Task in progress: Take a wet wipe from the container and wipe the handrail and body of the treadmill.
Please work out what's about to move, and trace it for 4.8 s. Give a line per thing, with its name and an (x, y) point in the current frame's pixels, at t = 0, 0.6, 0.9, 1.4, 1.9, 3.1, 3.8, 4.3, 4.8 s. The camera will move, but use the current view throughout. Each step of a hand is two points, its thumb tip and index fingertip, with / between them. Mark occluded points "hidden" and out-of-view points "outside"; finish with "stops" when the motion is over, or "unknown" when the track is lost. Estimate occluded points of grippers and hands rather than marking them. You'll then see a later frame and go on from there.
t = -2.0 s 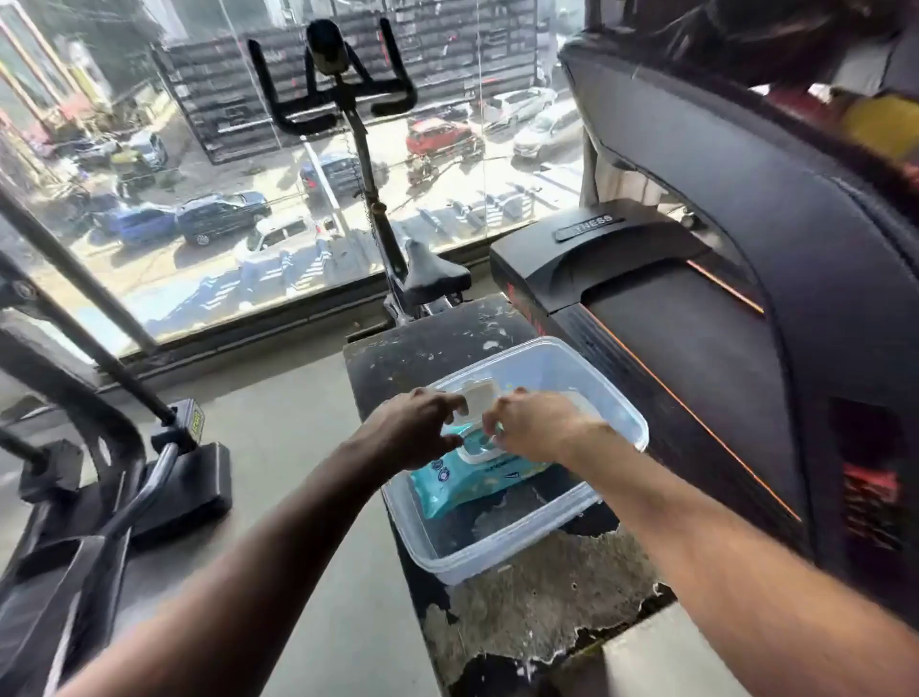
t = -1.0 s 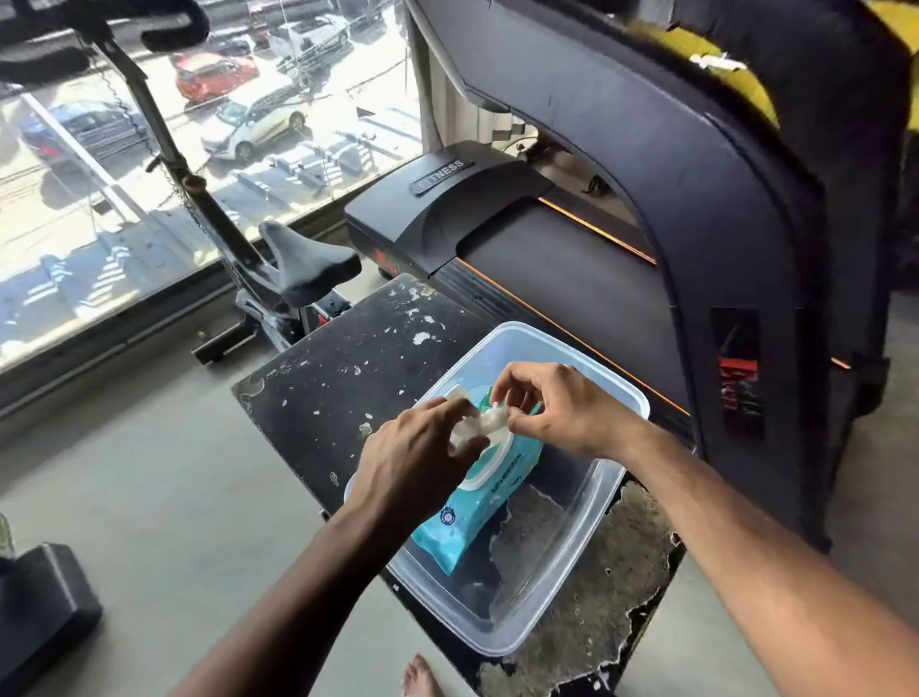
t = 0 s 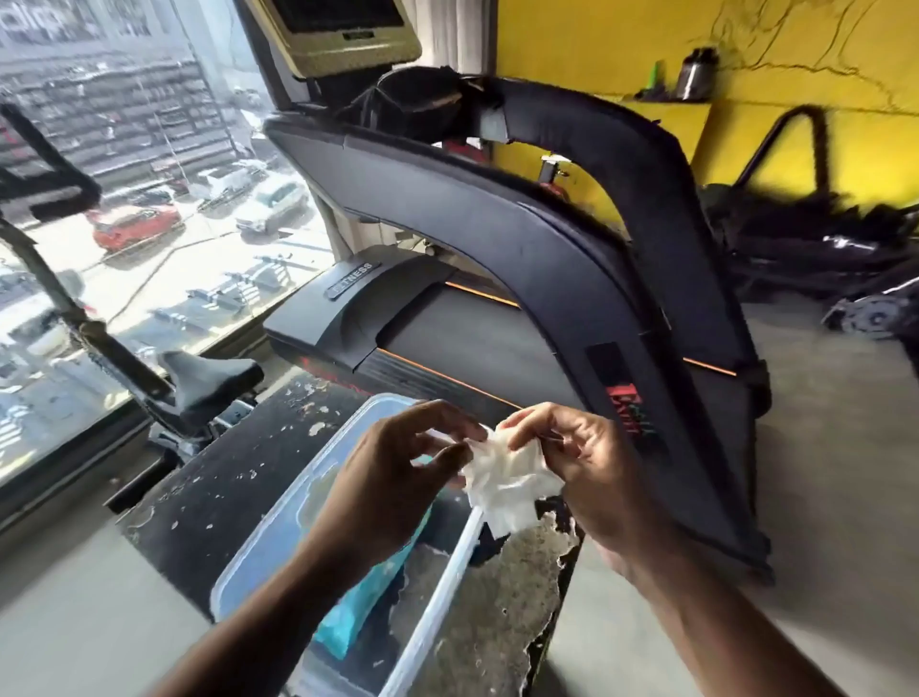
white wet wipe: (505, 477) (762, 404) (713, 363) (622, 277) (534, 236) (383, 154) (447, 201) (522, 309) (547, 332)
left hand: (473, 451)/(485, 448) (751, 380)/(756, 373) (706, 353)/(682, 332) (611, 275)/(615, 276) (531, 232)/(521, 228) (392, 123)/(399, 120) (482, 184)/(516, 185) (538, 232)/(576, 217) (578, 261)/(622, 252)
right hand: (527, 453)/(511, 457) (762, 398)/(775, 360) (713, 351)/(721, 324) (622, 270)/(622, 266) (533, 225)/(514, 231) (391, 142)/(393, 143) (457, 204)/(459, 201) (529, 313)/(525, 314) (542, 336)/(553, 333)

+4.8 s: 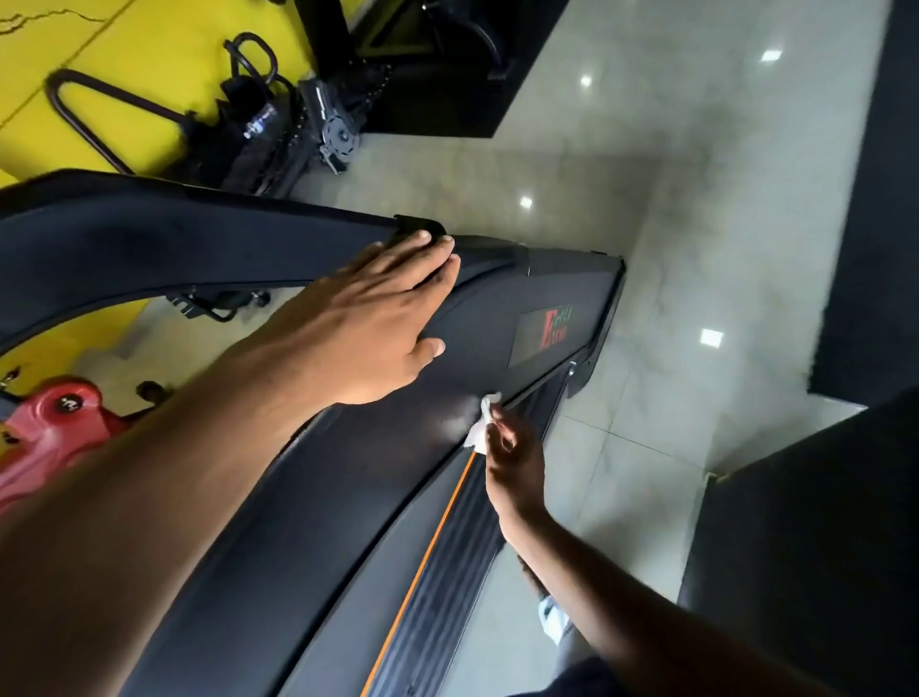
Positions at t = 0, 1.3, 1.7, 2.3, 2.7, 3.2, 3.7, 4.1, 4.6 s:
white wet wipe: (482, 424) (473, 412) (504, 291) (476, 356) (477, 302) (430, 364) (413, 374) (422, 362) (348, 437)
left hand: (445, 328)/(455, 236) (435, 297)/(439, 218) (434, 298)/(439, 218) (426, 291)/(438, 221) (322, 413)/(314, 319) (243, 538)/(210, 417) (171, 600)/(151, 447) (135, 611)/(124, 460) (127, 649)/(116, 506)
right hand: (490, 434)/(486, 413) (444, 455)/(478, 401) (455, 347)/(493, 309) (447, 395)/(477, 335) (407, 379)/(442, 306) (362, 433)/(423, 351) (324, 475)/(389, 385) (344, 420)/(415, 354) (263, 515)/(360, 409)

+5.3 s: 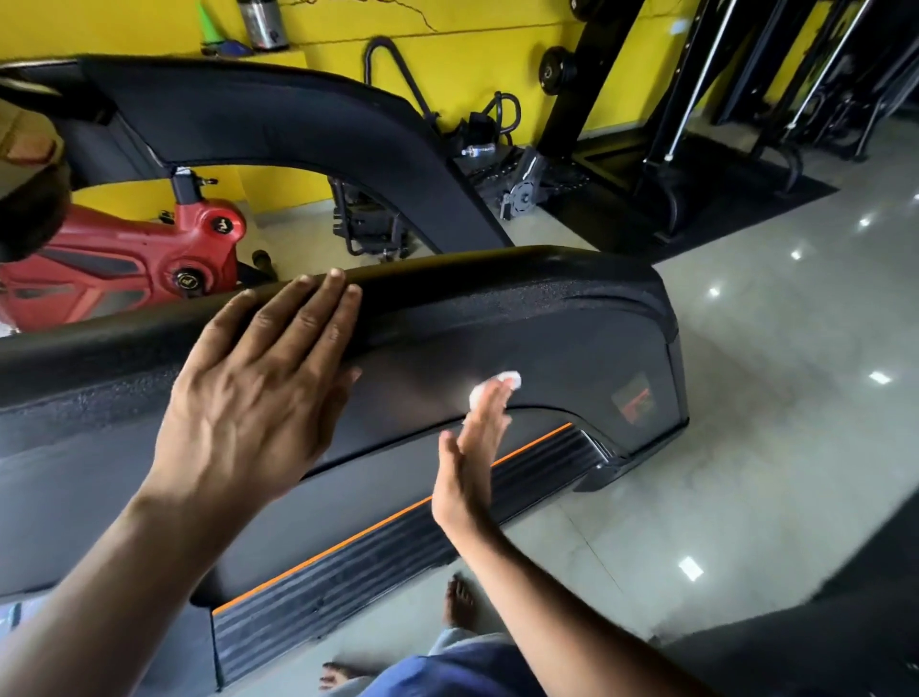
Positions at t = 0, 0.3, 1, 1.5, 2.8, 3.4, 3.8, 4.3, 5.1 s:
white wet wipe: (495, 387) (639, 326) (399, 403) (385, 426) (484, 354) (569, 385) (408, 398) (356, 390) (176, 494)
left hand: (342, 359)/(339, 284) (344, 353)/(337, 282) (257, 447)/(210, 385) (156, 513)/(73, 469) (181, 502)/(82, 485) (188, 504)/(72, 489) (188, 502)/(74, 490) (187, 510)/(83, 485) outside
right hand: (471, 409)/(524, 376) (609, 307)/(626, 321) (373, 476)/(398, 406) (361, 497)/(371, 427) (423, 420)/(472, 361) (575, 373)/(570, 374) (422, 383)/(424, 376) (371, 373)/(365, 368) (188, 476)/(172, 475)

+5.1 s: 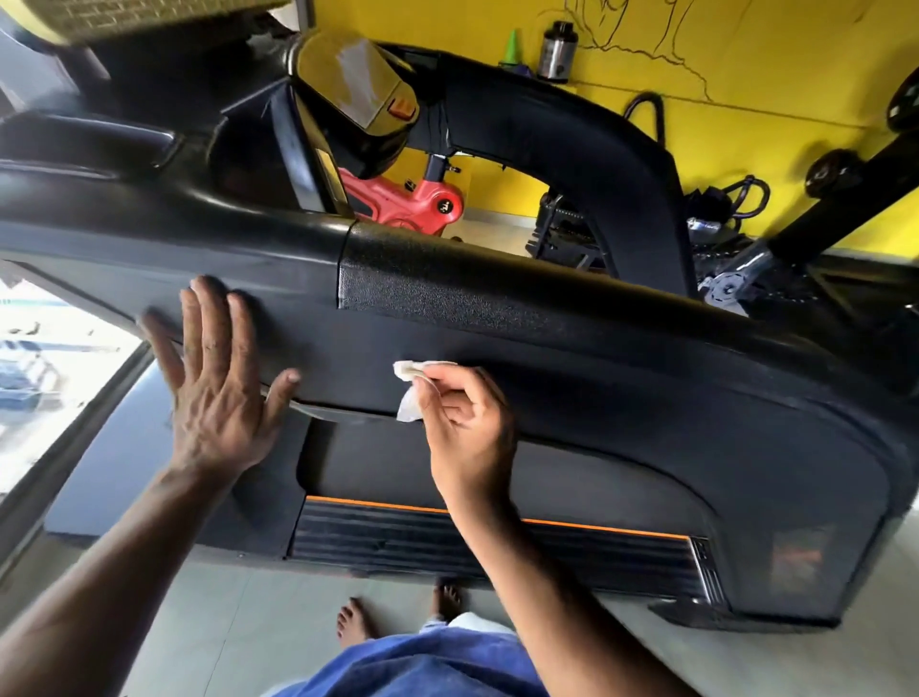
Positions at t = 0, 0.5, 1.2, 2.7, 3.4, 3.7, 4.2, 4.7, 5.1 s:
white wet wipe: (416, 385) (563, 379) (410, 417) (330, 394) (333, 401) (212, 328) (64, 297) (233, 331) (61, 303)
left hand: (291, 358)/(222, 288) (296, 374)/(226, 311) (291, 392)/(232, 326) (110, 267)/(28, 185) (79, 267)/(36, 191) (94, 321)/(12, 262) (231, 412)/(151, 345) (231, 425)/(168, 351) (209, 439)/(161, 354)
right hand: (428, 377)/(422, 371) (554, 389)/(540, 374) (425, 465)/(404, 409) (379, 398)/(343, 367) (359, 389)/(364, 387) (283, 338)/(268, 319) (161, 341)/(53, 294) (330, 377)/(236, 317) (172, 356)/(44, 294)

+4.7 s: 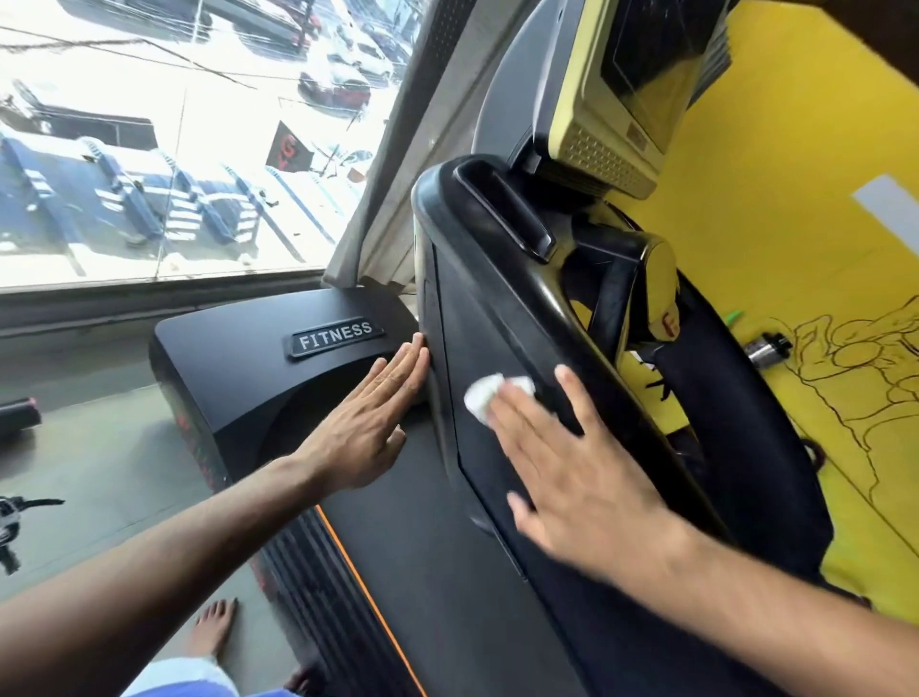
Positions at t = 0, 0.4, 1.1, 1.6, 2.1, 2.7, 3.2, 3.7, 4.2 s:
white wet wipe: (494, 394) (438, 294) (528, 434) (434, 308) (430, 394) (422, 398) (420, 332) (513, 329) (672, 454)
left hand: (392, 427)/(422, 351) (369, 420)/(419, 351) (359, 316)/(401, 257) (371, 276)/(423, 200) (322, 324)/(369, 237) (424, 231)/(449, 186) (438, 216)/(463, 201) (477, 243)/(498, 215) (624, 366)/(633, 320)
right hand: (517, 484)/(511, 392) (448, 373)/(439, 284) (553, 534)/(554, 432) (432, 416)/(456, 323) (450, 472)/(431, 398) (427, 467)/(409, 399) (446, 398)/(430, 340) (546, 354)/(520, 329) (585, 524)/(680, 470)

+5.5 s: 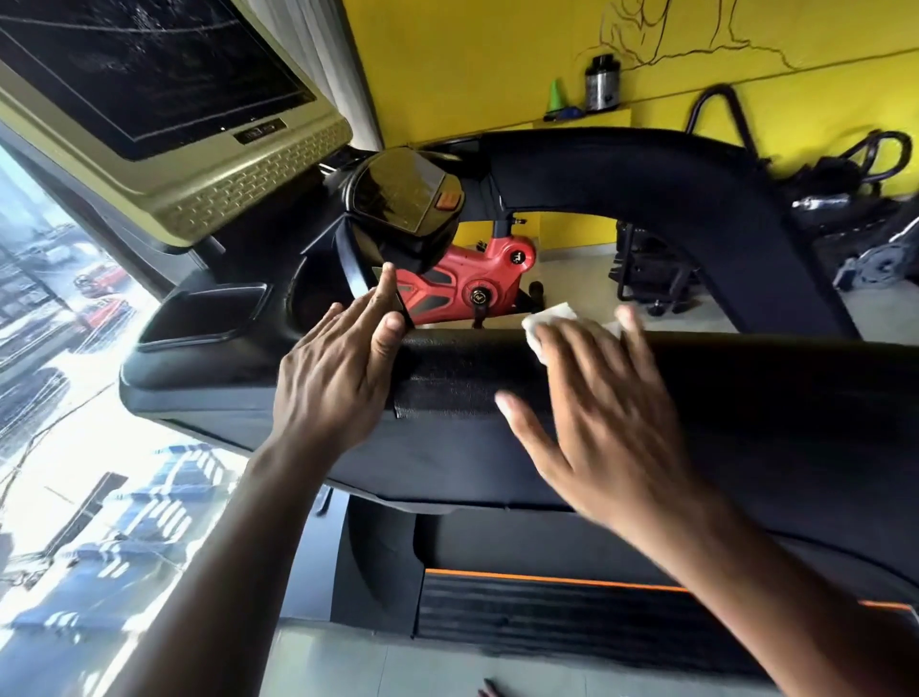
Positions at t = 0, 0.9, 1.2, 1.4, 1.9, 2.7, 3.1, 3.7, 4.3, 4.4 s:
white wet wipe: (550, 326) (579, 318) (702, 317) (561, 323) (644, 384) hidden hidden (846, 383) outside (917, 334)
left hand: (384, 311)/(386, 263) (514, 297)/(527, 246) (516, 290)/(523, 252) (495, 277)/(499, 241) (435, 316)/(478, 254) (501, 322)/(514, 329) (551, 339)/(570, 316) (682, 369)/(738, 300) (760, 363)/(813, 291) (777, 354)/(824, 287)
right hand: (509, 394)/(550, 335) (554, 424)/(578, 349) (627, 349)/(669, 326) (497, 430)/(534, 344) (575, 459)/(636, 389) (657, 325)/(675, 359) (664, 315)/(680, 350) (767, 445)/(856, 387) outside (842, 352)/(849, 331)

